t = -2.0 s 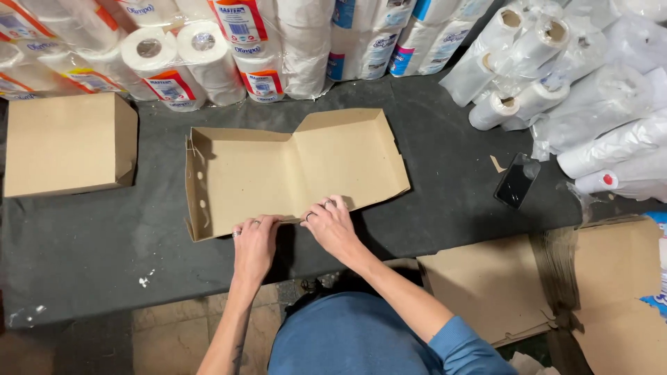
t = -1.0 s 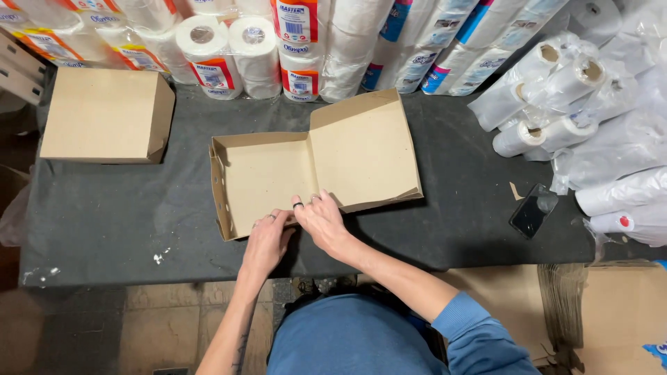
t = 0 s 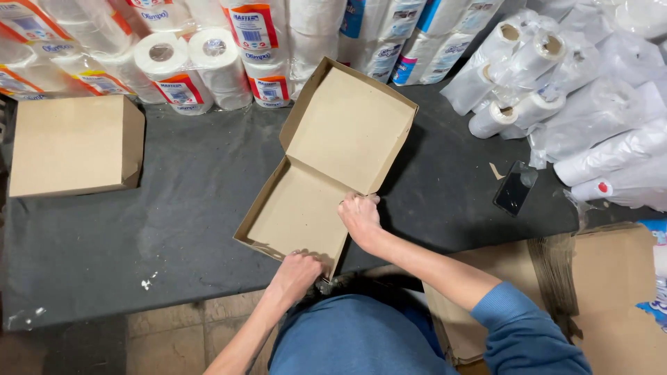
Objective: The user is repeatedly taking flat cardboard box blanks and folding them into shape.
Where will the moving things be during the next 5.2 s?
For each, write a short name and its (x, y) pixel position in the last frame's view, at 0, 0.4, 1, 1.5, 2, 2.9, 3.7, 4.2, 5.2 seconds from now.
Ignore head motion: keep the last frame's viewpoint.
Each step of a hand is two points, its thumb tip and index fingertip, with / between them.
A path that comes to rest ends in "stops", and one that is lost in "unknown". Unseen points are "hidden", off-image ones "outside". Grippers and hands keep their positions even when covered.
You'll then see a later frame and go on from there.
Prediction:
brown cardboard clamshell box: (325, 172) (330, 177) (308, 152) (308, 153) (305, 149) (303, 145) (306, 141) stops
left hand: (305, 273)/(315, 275) (321, 282)/(327, 281) (352, 244)/(343, 242) (348, 234)/(337, 244) (299, 251)/(294, 236) (274, 262)/(274, 275) (293, 245)/(296, 243) (303, 242)/(295, 235) (249, 244)/(255, 253)
right hand: (359, 210)/(354, 212) (367, 220)/(362, 205) (364, 242)/(361, 226) (361, 241)/(361, 238) (350, 240)/(352, 242) (365, 223)/(374, 228) (365, 225)/(368, 223) stops

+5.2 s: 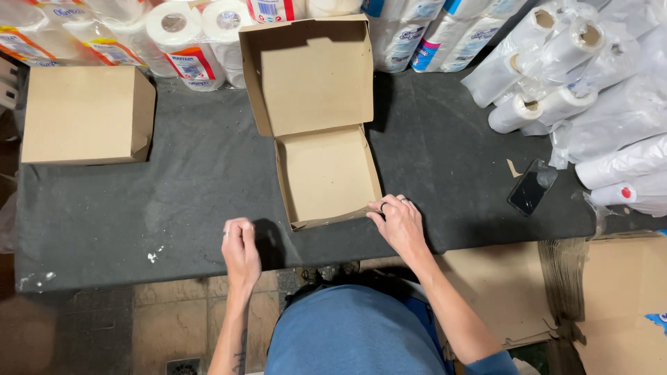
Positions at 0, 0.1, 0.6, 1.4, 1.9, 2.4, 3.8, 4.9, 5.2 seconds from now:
brown cardboard clamshell box: (316, 123) (316, 123) (317, 125) (316, 127) (324, 153) (315, 182) (325, 181) (36, 122) (47, 106)
left hand: (252, 226)/(258, 235) (248, 242)/(254, 253) (287, 250)/(287, 245) (293, 229)/(297, 228) (262, 241)/(263, 245) (237, 214)/(255, 210) (293, 220)/(278, 218) (36, 163)/(51, 165) (39, 142)/(42, 161)
right hand: (370, 215)/(373, 211) (367, 216)/(373, 209) (364, 175)/(369, 161) (361, 129)/(366, 104) (382, 156)/(378, 142) (380, 177)/(372, 178) (362, 208)/(371, 198) (356, 250)/(351, 237) (359, 252)/(355, 240)

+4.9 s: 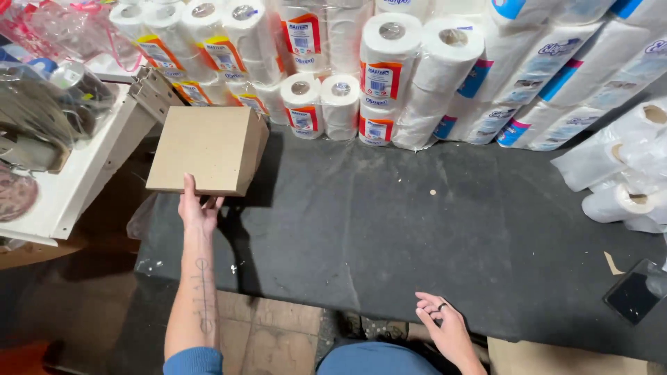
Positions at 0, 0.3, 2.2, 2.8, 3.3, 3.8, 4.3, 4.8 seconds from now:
brown cardboard clamshell box: (203, 149) (206, 137) hidden hidden hidden (220, 136) stops
brown cardboard clamshell box: hidden hidden outside outside hidden (433, 229) (425, 230) (429, 226)
left hand: (188, 176)/(193, 179) (188, 161)/(183, 175) unknown
right hand: (419, 310)/(414, 295) (421, 313)/(418, 299) outside outside (561, 307)/(555, 309) (363, 282)/(370, 294) (421, 308)/(427, 288) (440, 291)/(439, 289)

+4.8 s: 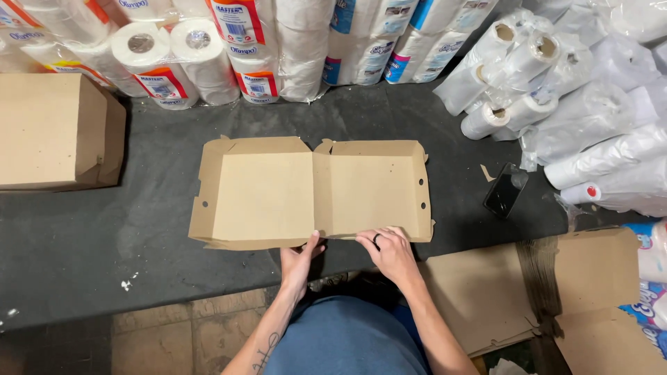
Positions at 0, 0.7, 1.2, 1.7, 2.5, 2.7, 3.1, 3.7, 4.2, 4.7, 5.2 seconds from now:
brown cardboard clamshell box: (315, 193) (305, 171) (309, 167) (314, 166) (346, 176) (345, 176) (345, 178) (342, 175) (346, 172) (325, 188) (324, 179)
left hand: (319, 236)/(305, 231) (312, 218)/(285, 207) (315, 218)/(292, 208) (319, 221)/(304, 213) (344, 277)/(345, 259) (308, 265)/(299, 237) (253, 258)/(260, 255) (274, 245)/(281, 241) (286, 239)/(280, 240) (329, 282)/(317, 275) (286, 261)/(300, 242)
right hand: (357, 241)/(357, 239) (350, 223)/(346, 223) (345, 223)/(342, 221) (336, 228)/(334, 225) (374, 219)/(370, 221) (361, 238)/(346, 219) (305, 242)/(305, 240) (303, 233)/(300, 234) (315, 240)/(309, 247) (347, 244)/(369, 233) (383, 201)/(376, 185)

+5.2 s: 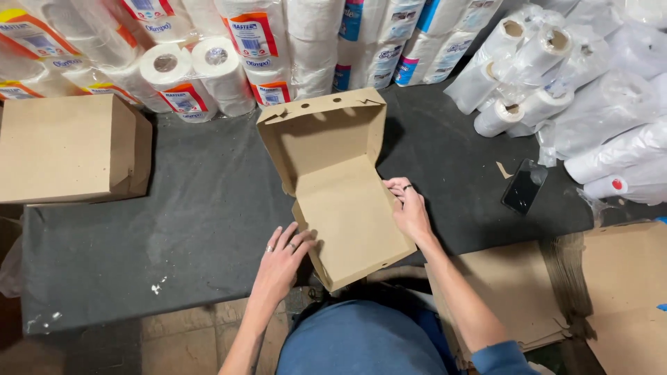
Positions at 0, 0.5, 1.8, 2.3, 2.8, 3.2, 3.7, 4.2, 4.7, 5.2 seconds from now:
brown cardboard clamshell box: (336, 182) (315, 178) (329, 178) (337, 172) (337, 175) (334, 172) (334, 166) (321, 155) stops
left hand: (302, 264)/(315, 244) (352, 247)/(340, 243) (299, 251)/(309, 229) (305, 236)/(310, 232) (306, 237)/(312, 232) (306, 239)/(311, 231) (293, 266)/(295, 250) (354, 249)/(354, 243) (366, 231)/(359, 235) (347, 251)/(346, 232)
right hand: (395, 202)/(388, 186) (379, 241)/(382, 221) (432, 203)/(423, 208) (351, 235)/(350, 230) (338, 229)/(343, 234) (337, 228)/(341, 235) (364, 210)/(364, 206) (368, 232)/(368, 218) (388, 233)/(385, 231) (375, 233)/(371, 228)

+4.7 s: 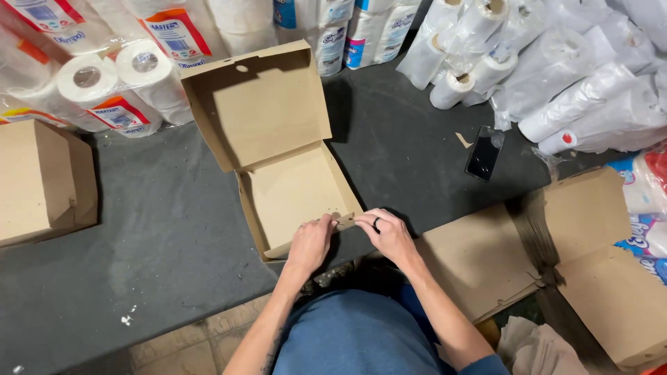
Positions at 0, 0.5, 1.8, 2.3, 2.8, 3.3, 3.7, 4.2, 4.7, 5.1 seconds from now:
brown cardboard clamshell box: (279, 151) (277, 150) (274, 151) (275, 154) (274, 154) (285, 170) (290, 202) (292, 202) (290, 204) (267, 207)
left hand: (336, 224)/(330, 229) (319, 247)/(315, 229) (256, 264)/(258, 262) (272, 260)/(275, 256) (264, 268)/(270, 262) (267, 264)/(270, 254) (223, 249)/(248, 244) (258, 250)/(249, 249) (267, 253)/(255, 252) (237, 263)/(225, 253)
right hand: (356, 223)/(354, 221) (344, 225)/(340, 220) (303, 241)/(303, 240) (302, 246)/(300, 246) (307, 188)/(313, 160) (328, 167)/(330, 157) (361, 192)/(349, 196) (345, 211)/(349, 205) (339, 220)/(344, 210) (321, 238)/(325, 220)

